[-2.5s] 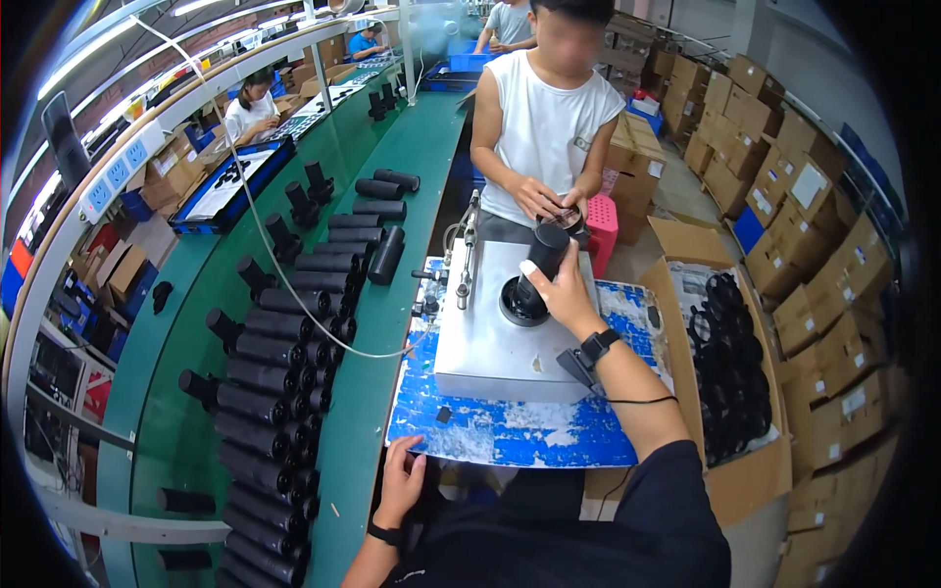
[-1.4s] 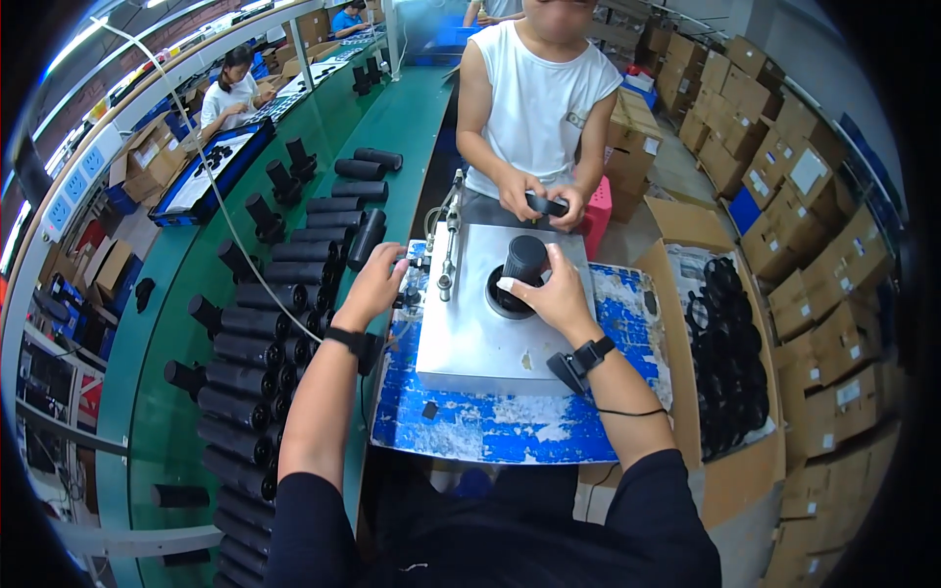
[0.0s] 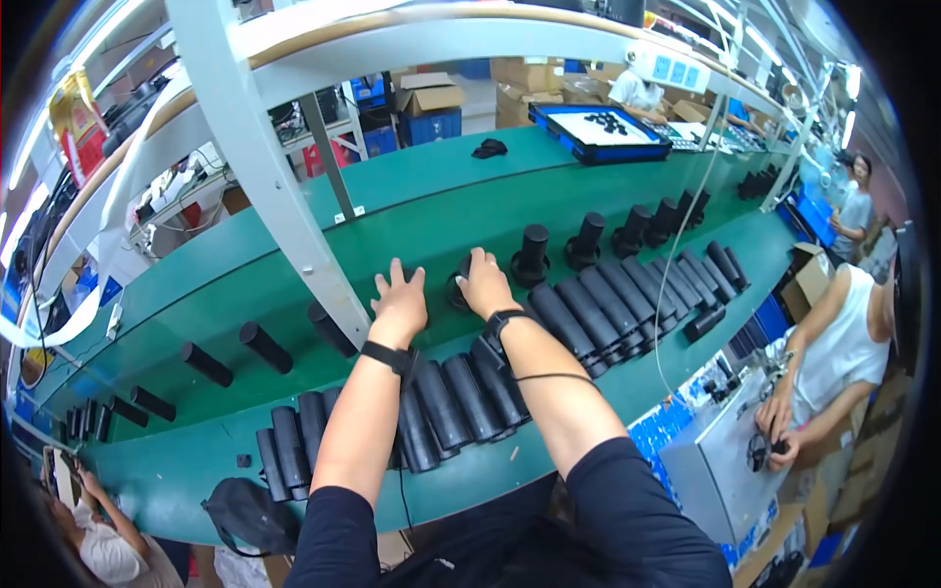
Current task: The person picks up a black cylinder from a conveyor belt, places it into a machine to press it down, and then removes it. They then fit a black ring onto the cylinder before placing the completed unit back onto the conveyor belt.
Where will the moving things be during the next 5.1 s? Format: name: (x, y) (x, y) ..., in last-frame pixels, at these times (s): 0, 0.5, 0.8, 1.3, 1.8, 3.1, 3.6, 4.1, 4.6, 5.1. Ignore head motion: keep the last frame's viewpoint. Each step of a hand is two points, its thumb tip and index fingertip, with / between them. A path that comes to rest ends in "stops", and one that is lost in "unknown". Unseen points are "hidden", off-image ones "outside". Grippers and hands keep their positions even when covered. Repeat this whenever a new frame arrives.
black cylinder: (465, 279) (492, 254) stops
black cylinder: hidden (508, 299) (704, 435) (663, 551) (652, 557) (781, 444) (772, 437) (770, 442) stops
left hand: (415, 302)/(418, 272) (518, 325)/(541, 275) (670, 438)/(673, 397) (632, 526)/(635, 516) (624, 483)/(616, 486) (626, 488)/(622, 489) stops
right hand: (456, 279)/(474, 255) (533, 364)/(551, 313) (677, 452)/(687, 419) (661, 552)/(667, 540) (655, 555)/(656, 547) (776, 440)/(795, 440) (764, 437)/(785, 436) (759, 443)/(779, 436) stops

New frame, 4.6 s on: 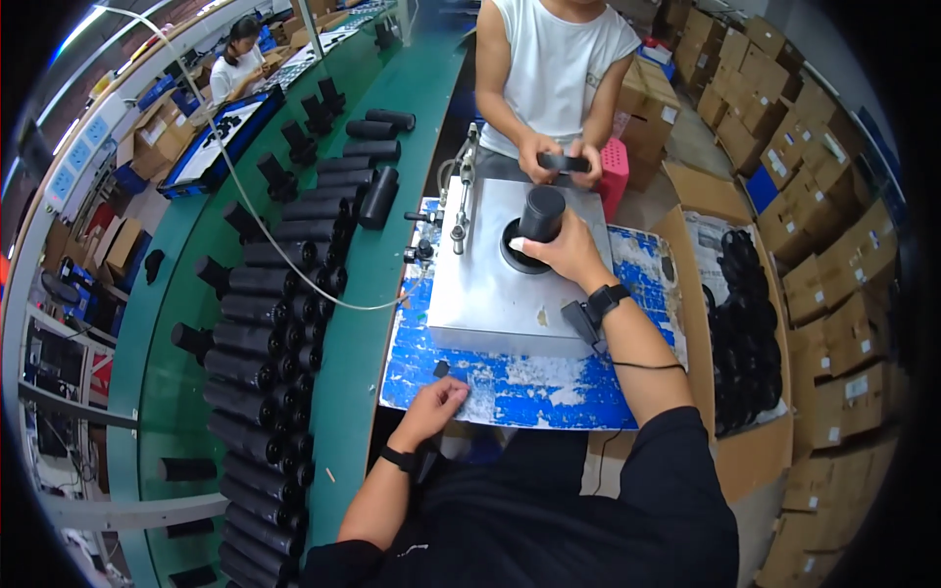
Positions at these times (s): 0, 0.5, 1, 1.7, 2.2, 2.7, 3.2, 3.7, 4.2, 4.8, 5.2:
black cylinder: (537, 223) (535, 224) (543, 224) (538, 224) (229, 207) (189, 388) (187, 375) (186, 363) stops
black cylinder: (187, 469) (187, 469) (187, 469) (187, 469) (187, 469) (187, 469) (162, 434) (441, 438) (538, 415) (579, 402) (562, 208)
left hand: (465, 392)/(467, 389) (464, 393)/(466, 390) (422, 308)/(423, 305) (417, 212)/(410, 195) (326, 496)/(325, 485) (273, 552)/(266, 542) (294, 536)/(287, 524) (405, 456)/(413, 440) (503, 438)/(510, 416) (470, 401)/(474, 387) (526, 280)/(533, 255)
right hand: (522, 245)/(540, 206) (522, 237)/(547, 202) (527, 247)/(549, 209) (524, 244)/(539, 206) (230, 257)/(193, 152) (185, 393)/(174, 363) (165, 429)/(148, 402) (429, 475)/(419, 427) (546, 421)/(539, 399) (601, 401)/(573, 384) (559, 239)/(585, 199)

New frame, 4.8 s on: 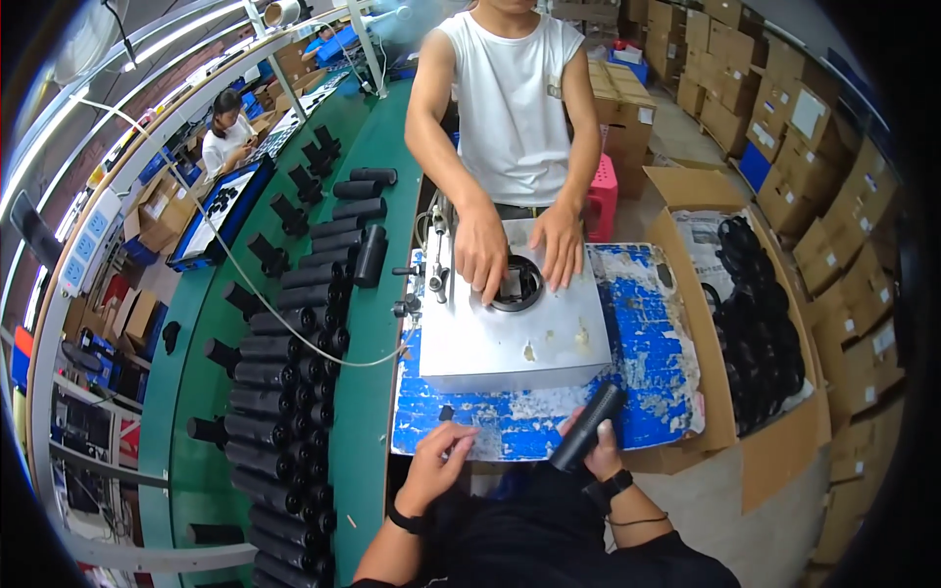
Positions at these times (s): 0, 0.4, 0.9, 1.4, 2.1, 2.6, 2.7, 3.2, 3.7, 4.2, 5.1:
black cylinder: (587, 426) (533, 241) (511, 232) (527, 240) (517, 243) (517, 258) (516, 259) (510, 264) (517, 263) (432, 194) (208, 415)
black cylinder: (216, 534) (216, 534) (216, 534) (216, 534) (216, 534) (216, 534) (216, 534) (216, 534) (216, 534) (216, 534) (208, 487)
left hand: (470, 440)/(474, 427) (509, 317)/(512, 292) (511, 307)/(518, 286) (459, 394)/(453, 365) (431, 457)/(423, 435) (437, 453)/(432, 435) (434, 451)/(431, 433) (400, 338)/(405, 325) (417, 268)/(412, 258) (314, 487)/(306, 466) (210, 481)/(186, 471)
right hand: (603, 423)/(577, 410) (536, 272)/(554, 227) (528, 258)/(532, 224) (521, 230)/(541, 207) (502, 259)/(527, 225) (510, 284)/(519, 237) (510, 286)/(517, 239) (502, 285)/(515, 237) (505, 285)/(525, 241) (364, 262)/(377, 157) (203, 452)/(181, 424)

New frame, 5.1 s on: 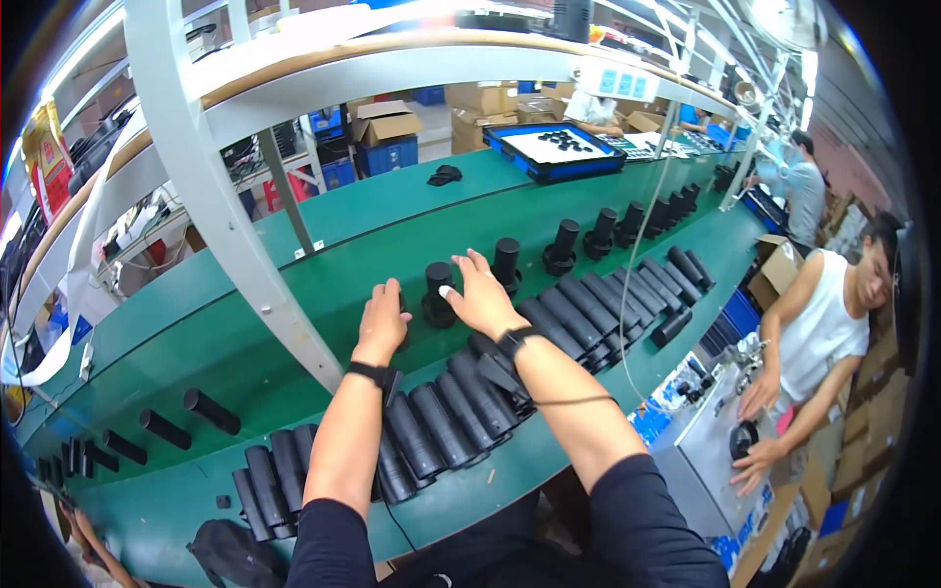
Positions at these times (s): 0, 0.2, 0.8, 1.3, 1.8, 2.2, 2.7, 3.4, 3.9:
black cylinder: (394, 312) (498, 351) (695, 520) (666, 549) (717, 537) (780, 438) (781, 417) (760, 420) (769, 431)
left hand: (410, 313)/(400, 282) (510, 376)/(500, 330) (659, 500)/(660, 501) (627, 540)/(644, 524) (614, 510)/(623, 505) (616, 509)/(625, 503) (733, 470)/(744, 459) (732, 458)/(743, 451) (643, 473)/(658, 465)
right hand: (449, 295)/(461, 257) (507, 390)/(526, 328) (680, 525)/(682, 510) (657, 554)/(662, 540) (716, 540)/(721, 522) (771, 433)/(783, 431) (763, 430)/(790, 418) (753, 440)/(774, 421) (769, 421)/(787, 419)

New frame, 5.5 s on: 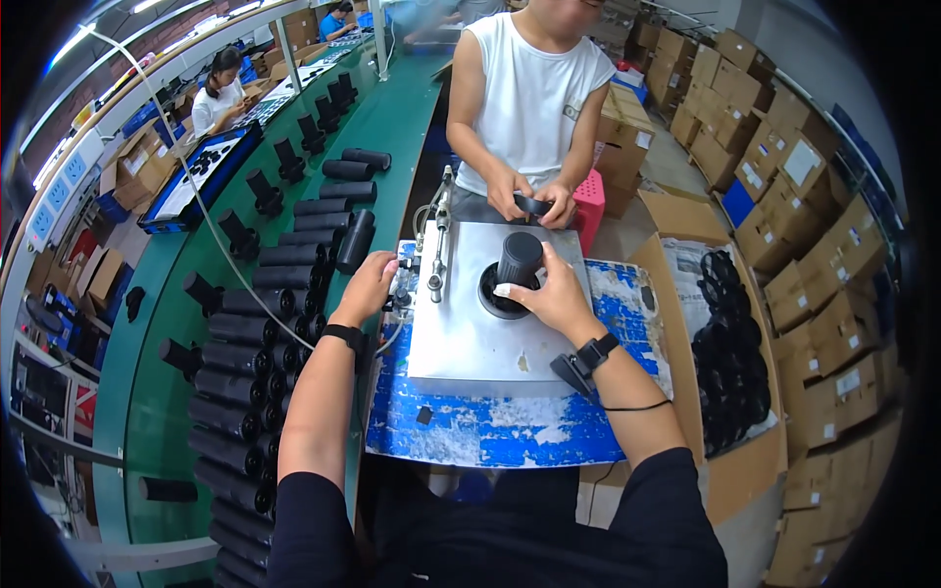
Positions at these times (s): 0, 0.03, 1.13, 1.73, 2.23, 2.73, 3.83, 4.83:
black cylinder: (516, 268) (515, 268) (160, 414) (176, 389) stops
black cylinder: (168, 490) (168, 490) (168, 490) (161, 479) (119, 442) hidden (522, 428) (508, 258)
left hand: (394, 263)/(392, 256) (395, 263)/(394, 256) (224, 582)/(209, 570) outside/(245, 578) outside/(300, 584) (323, 550)/(325, 538) (472, 464)/(478, 425) (392, 269)/(390, 260)
right hand: (501, 292)/(520, 252) (500, 292)/(520, 252) (147, 432)/(139, 398) (164, 478)/(143, 458) (108, 457)/(50, 310) unknown

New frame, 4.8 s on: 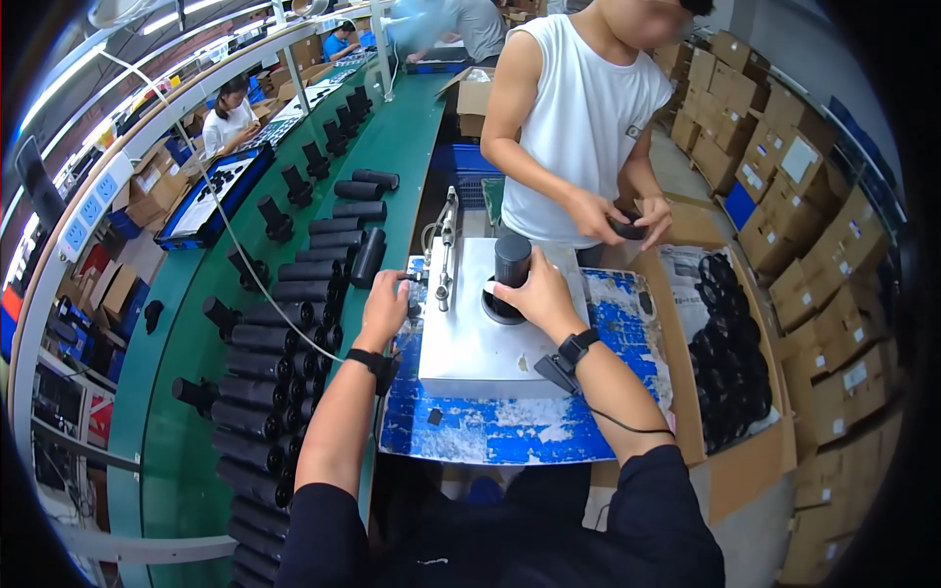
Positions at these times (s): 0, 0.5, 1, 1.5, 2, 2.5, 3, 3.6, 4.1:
black cylinder: (510, 270) (517, 280) (521, 280) (518, 282) (545, 232) (159, 447) (193, 450) (193, 430) (193, 430)
black cylinder: (208, 568) (208, 568) (208, 568) (208, 568) (208, 568) (200, 542) (193, 514) (388, 383) (511, 461)
left hand: (406, 283)/(403, 274) (411, 282)/(409, 274) (411, 280)/(406, 271) (415, 277)/(411, 267) (385, 370)/(378, 348) (192, 510)/(181, 501) (196, 506)/(186, 498) (303, 436)/(312, 398) (493, 489)/(482, 455)
right hand: (499, 289)/(525, 256) (503, 301)/(519, 263) (515, 293)/(517, 260) (508, 295)/(522, 258) (533, 234)/(549, 198) (163, 446)/(148, 409) (190, 446)/(169, 424) (377, 413)/(373, 372) (506, 473)/(510, 449)

